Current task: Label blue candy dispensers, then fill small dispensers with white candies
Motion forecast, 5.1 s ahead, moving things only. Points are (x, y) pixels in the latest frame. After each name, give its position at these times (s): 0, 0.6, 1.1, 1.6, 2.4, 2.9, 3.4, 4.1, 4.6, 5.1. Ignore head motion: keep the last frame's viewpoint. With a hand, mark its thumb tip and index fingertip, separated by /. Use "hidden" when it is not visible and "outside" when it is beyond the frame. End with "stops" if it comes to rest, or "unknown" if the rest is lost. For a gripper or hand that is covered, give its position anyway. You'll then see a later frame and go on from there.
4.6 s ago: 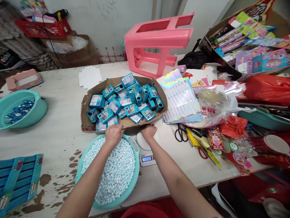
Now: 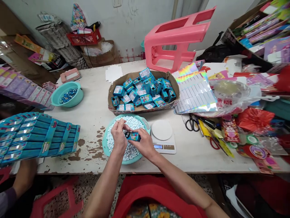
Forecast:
blue candy dispenser: (133, 136) (141, 134) (143, 138) (133, 138) (133, 133) (133, 134) (135, 133) (135, 132) (163, 125) (167, 127)
left hand: (123, 120)/(126, 122) (124, 120)/(125, 118) (131, 126)/(130, 128) (118, 122)/(120, 124) (119, 115)/(122, 121) (121, 113)/(123, 119) (121, 115)/(124, 118) (128, 116)/(129, 118) (142, 98)/(140, 100) (152, 96)/(149, 95)
right hand: (130, 140)/(132, 132) (136, 136)/(139, 128) (138, 138)/(140, 132) (128, 139)/(130, 132) (129, 133)/(129, 126) (130, 133)/(131, 127) (130, 133)/(132, 126) (130, 132)/(131, 125) (162, 124)/(166, 119) (173, 127)/(177, 122)

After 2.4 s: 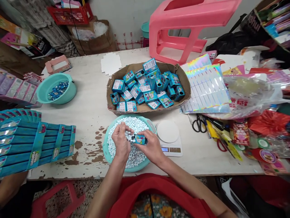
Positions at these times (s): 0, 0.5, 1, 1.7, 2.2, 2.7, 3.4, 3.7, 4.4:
blue candy dispenser: (139, 139) (139, 141) (141, 140) (141, 139) (173, 130) stops
blue candy dispenser: hidden hidden hidden hidden (154, 93) (158, 94) (174, 138) (164, 141) (175, 178)
left hand: (124, 123)/(127, 130) (127, 122)/(129, 127) (127, 124)/(130, 128) (136, 125)/(137, 128) (149, 98)/(146, 100) (158, 94)/(154, 93) (159, 140)/(154, 133) (156, 147)/(153, 132) (138, 137)/(136, 129)
right hand: (136, 143)/(136, 136) (138, 144)/(138, 136) (138, 145)/(140, 136) (139, 144)/(140, 136) (176, 132)/(179, 126) (185, 133)/(190, 127) (174, 143)/(175, 127) (173, 141)/(168, 138) (172, 178)/(172, 171)

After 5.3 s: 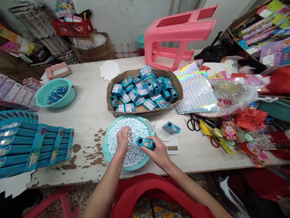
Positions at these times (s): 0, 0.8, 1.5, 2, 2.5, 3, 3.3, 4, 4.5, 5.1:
blue candy dispenser: (145, 144) (141, 143) (145, 138) (145, 137) (156, 142) (150, 142) (141, 142) (141, 139) (142, 137) (148, 136)
left hand: (130, 127)/(131, 131) (133, 124)/(133, 126) (135, 121)/(136, 123) (138, 121)/(140, 123) (144, 130)/(141, 125) (135, 127)/(134, 131) (128, 126)/(130, 129) (134, 122)/(133, 124) stops
right hand: (143, 147)/(146, 140) (138, 147)/(140, 138) (140, 142)/(141, 134) (140, 141)/(142, 133) (153, 147)/(155, 138) (148, 146)/(150, 139) (140, 146)/(140, 139) (139, 142)/(139, 135) (139, 141)/(139, 133) (145, 143)/(147, 133)

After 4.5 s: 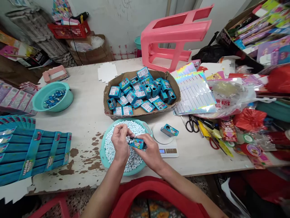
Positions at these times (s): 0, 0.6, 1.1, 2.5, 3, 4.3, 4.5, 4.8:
blue candy dispenser: (169, 131) (169, 131) (169, 131) (169, 131) (169, 131) (161, 137) (169, 135) (168, 134)
blue candy dispenser: (137, 144) (142, 143) (148, 143) (162, 147) (195, 150) stops
handful of white candies: (128, 139) hidden hidden (122, 133) (121, 134) hidden hidden hidden
left hand: (127, 126)/(127, 127) (129, 126)/(130, 127) (133, 131)/(132, 135) (119, 122)/(120, 128) (117, 125)/(120, 130) (131, 121)/(133, 128) (131, 132)/(132, 138) (135, 134)/(135, 136)
right hand: (135, 147)/(135, 138) (141, 149)/(143, 138) (148, 148)/(149, 139) (163, 153)/(165, 143) (195, 152)/(204, 149) (162, 140)/(164, 134) (170, 137)/(173, 133) (176, 140)/(181, 133)

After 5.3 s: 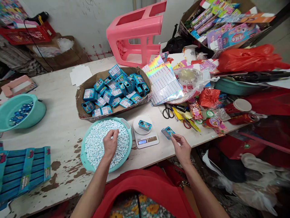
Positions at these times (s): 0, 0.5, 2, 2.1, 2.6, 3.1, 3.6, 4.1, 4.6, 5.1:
left hand: (118, 131)/(119, 134) (121, 131)/(120, 129) (141, 121)/(143, 123) (141, 121)/(143, 122) (142, 120)/(146, 119) (113, 137)/(111, 135) (114, 135)/(113, 134) (143, 123)/(144, 122) (138, 121)/(141, 118) (140, 133)/(142, 132)
right hand: (173, 138)/(173, 135) (181, 144)/(181, 141) (185, 143)/(185, 142) (184, 143)/(184, 141) (183, 142)/(183, 140) (181, 141)/(180, 139) (180, 141)/(180, 139) (186, 144)/(185, 142) (185, 147)/(185, 145) (175, 159)/(175, 156)

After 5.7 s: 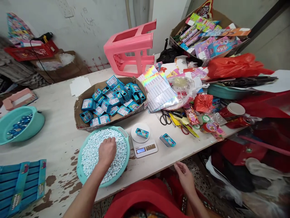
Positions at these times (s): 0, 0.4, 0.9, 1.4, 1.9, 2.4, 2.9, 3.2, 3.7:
blue candy dispenser: (142, 133) (145, 131) (62, 160) (59, 161) stops
blue candy dispenser: (168, 140) (168, 141) (155, 145) (141, 133) (141, 133) (141, 133) (127, 139) (118, 142) (108, 143)
left hand: (114, 143)/(115, 142) (144, 134)/(145, 129) (60, 158)/(51, 161) (116, 150)/(114, 143) (99, 138)/(100, 142) (90, 137)/(93, 140) (97, 136)/(107, 134) (102, 136)/(106, 136) (100, 153)/(102, 137)
right hand: (176, 165)/(176, 163) (169, 144)/(173, 139) (155, 150)/(159, 143) (140, 138)/(145, 129) (166, 150)/(168, 147) (142, 139)/(149, 129) (125, 144)/(126, 136) (115, 147)/(115, 139) (106, 150)/(108, 141)

